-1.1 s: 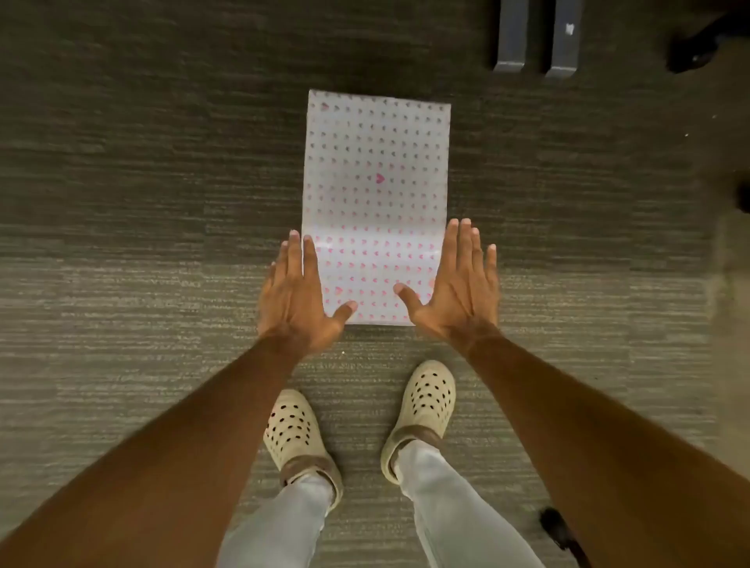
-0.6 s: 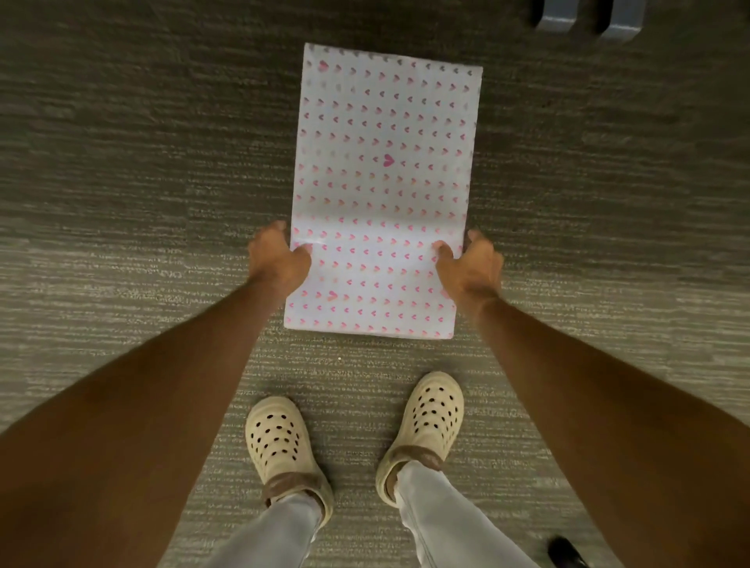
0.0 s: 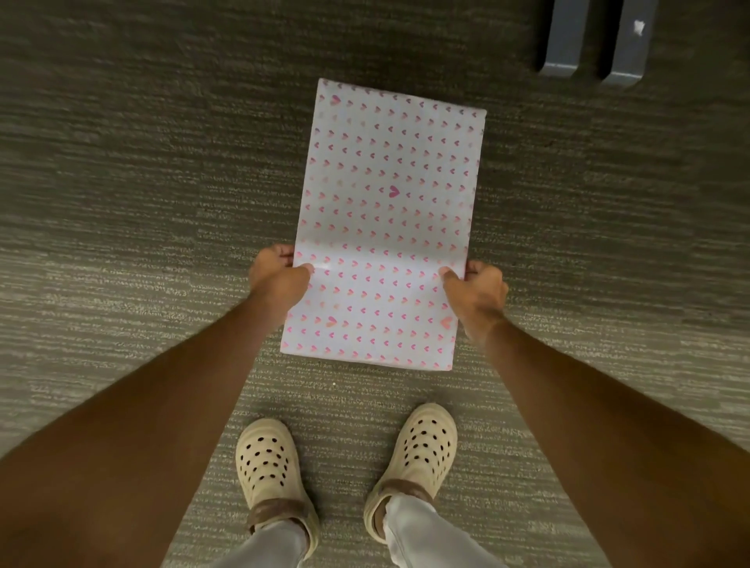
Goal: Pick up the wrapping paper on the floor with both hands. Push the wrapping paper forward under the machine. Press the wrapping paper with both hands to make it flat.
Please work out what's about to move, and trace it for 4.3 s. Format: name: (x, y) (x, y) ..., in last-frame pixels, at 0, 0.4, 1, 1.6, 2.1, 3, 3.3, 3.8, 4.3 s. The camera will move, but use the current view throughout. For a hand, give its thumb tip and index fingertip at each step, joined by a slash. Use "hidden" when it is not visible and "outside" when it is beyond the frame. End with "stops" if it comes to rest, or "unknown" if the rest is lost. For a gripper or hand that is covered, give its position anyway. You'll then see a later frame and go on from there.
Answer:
white box wrapped in pink heart-patterned paper: (384, 225) (396, 192) (405, 17) outside outside stops
left hand: (310, 263)/(299, 252) (310, 220)/(303, 212) (314, 48)/(317, 45) outside outside outside outside outside outside
right hand: (445, 267)/(450, 265) (465, 221)/(473, 221) (482, 53)/(494, 61) outside outside outside outside outside outside

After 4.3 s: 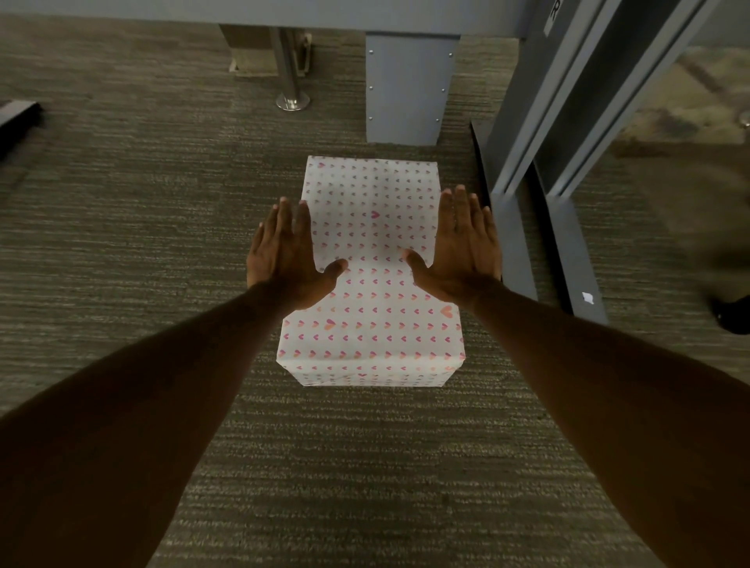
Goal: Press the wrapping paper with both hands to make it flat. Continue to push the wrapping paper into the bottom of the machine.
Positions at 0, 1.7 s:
white box wrapped in pink heart-patterned paper: (373, 258) (454, 219)
left hand: (343, 260)/(299, 198) (386, 224)/(384, 218)
right hand: (407, 248)/(449, 190) (503, 220)/(512, 219)

